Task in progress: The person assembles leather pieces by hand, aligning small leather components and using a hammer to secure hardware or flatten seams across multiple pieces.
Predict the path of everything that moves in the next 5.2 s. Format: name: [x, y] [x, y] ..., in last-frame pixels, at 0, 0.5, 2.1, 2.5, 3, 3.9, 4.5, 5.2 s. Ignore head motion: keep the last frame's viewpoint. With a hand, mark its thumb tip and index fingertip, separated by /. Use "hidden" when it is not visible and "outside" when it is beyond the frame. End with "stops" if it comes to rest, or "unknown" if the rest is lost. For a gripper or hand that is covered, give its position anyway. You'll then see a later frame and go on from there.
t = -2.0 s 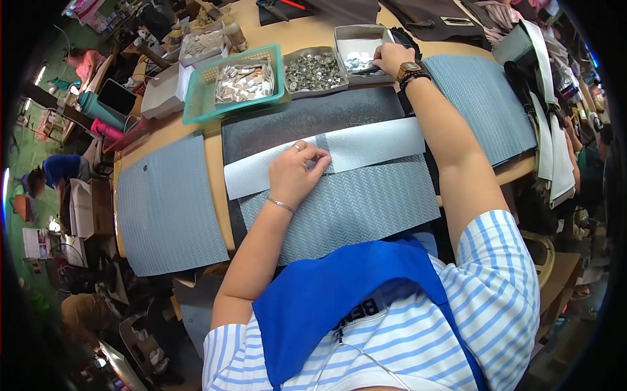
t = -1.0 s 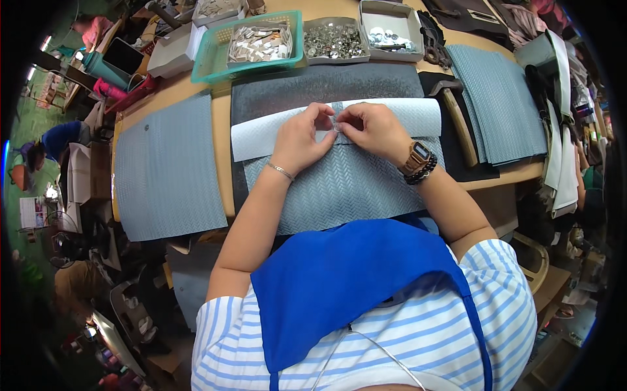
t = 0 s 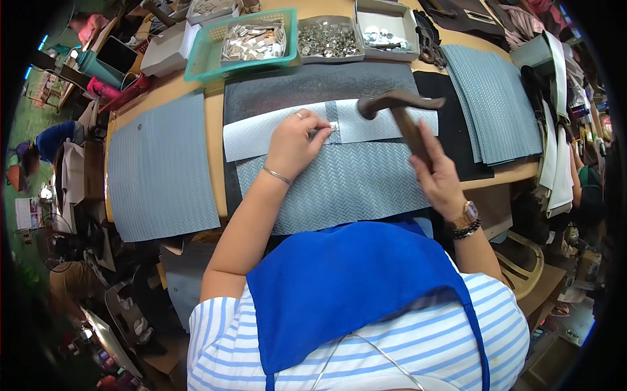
blue woven leather sheet: [335, 168] [333, 170] [330, 144] [186, 165] [167, 169] [157, 166] stops
blue woven leather sheet: [495, 102] [495, 102] [497, 99] [497, 97] [499, 99] [327, 150] [321, 154] [322, 147]
wooden-handled hammer: [409, 129] [374, 129] [457, 122] stops
metal snap fastener: hidden hidden hidden hidden hidden hidden [329, 48] [314, 84]
left hand: [328, 130]/[326, 126] [336, 137]/[327, 113] [256, 141]/[251, 133] [109, 167]/[88, 163] [158, 172]/[129, 168] [252, 160]/[235, 133] [301, 103]/[297, 86] [309, 86]/[310, 81]
right hand: [412, 155]/[421, 117] [394, 155]/[379, 118] [471, 120]/[474, 111] [507, 103]/[510, 102] [491, 114]/[496, 104] [336, 47]/[339, 39] [332, 49]/[331, 41] [320, 91]/[315, 79]

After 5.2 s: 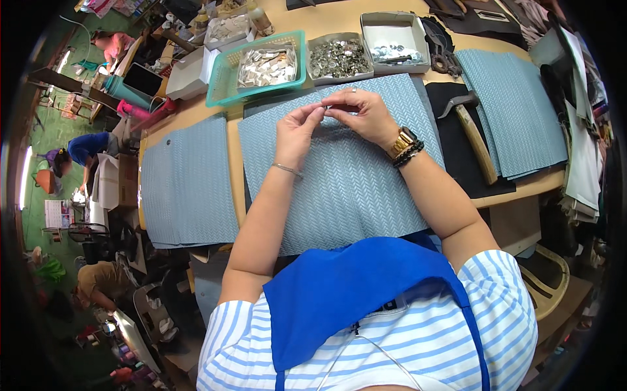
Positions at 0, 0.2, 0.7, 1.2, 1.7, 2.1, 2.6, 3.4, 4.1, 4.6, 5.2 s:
blue woven leather sheet: [335, 168] [334, 168] [332, 167] [334, 165] [334, 169] [336, 168] [345, 187] [341, 184] [344, 186] [341, 186] [349, 184]
small white backing patch: hidden hidden hidden hidden hidden hidden hidden [284, 59] [341, 146] [339, 146] [344, 146]
left hand: [320, 109]/[322, 103] [321, 107]/[318, 96] [314, 102]/[308, 95] [319, 102]/[313, 85] [323, 114]/[318, 94] [320, 110]/[322, 96] [337, 160]/[336, 150] [344, 149]/[338, 147] [335, 150]/[329, 125] [332, 147]/[327, 127] [340, 146]/[336, 146]
right hand: [329, 114]/[323, 102] [332, 109]/[329, 98] [331, 107]/[334, 99] [326, 107]/[328, 102] [332, 101]/[333, 89] [338, 107]/[335, 100] [345, 145]/[349, 140] [289, 60]/[289, 61] [347, 140]/[347, 132] [345, 145]/[347, 136] [391, 46]/[390, 40]

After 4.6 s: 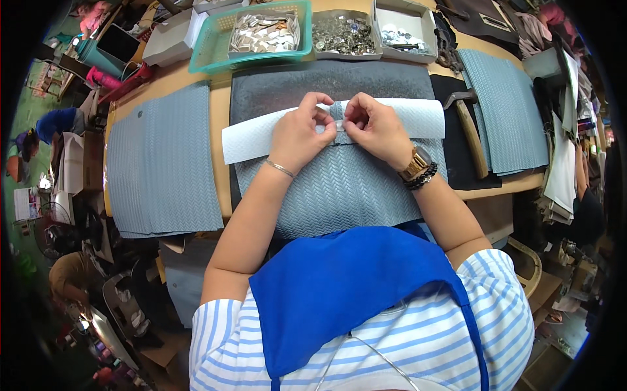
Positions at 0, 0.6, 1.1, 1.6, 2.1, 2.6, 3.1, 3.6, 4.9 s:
wooden-handled hammer: [469, 132] [469, 132] [469, 132] [469, 132] [469, 132] [470, 128] [470, 125] [409, 143] [373, 128]
small metal washer: hidden hidden [400, 35] [404, 28] [338, 126] stops
left hand: [331, 126]/[328, 103] [340, 125]/[335, 124] [339, 126]/[334, 125] [341, 125]/[335, 124] [338, 132]/[332, 109] [340, 129]/[340, 123] [337, 133]/[337, 129] [337, 128]/[334, 125] [344, 141]/[316, 82]
right hand: [346, 124]/[349, 115] [399, 32]/[398, 26] [402, 35]/[403, 33] [405, 33]/[404, 29] [346, 125]/[342, 120] [450, 103]/[448, 94] [473, 143]/[482, 133] [419, 171]/[423, 137] [405, 157]/[385, 120]

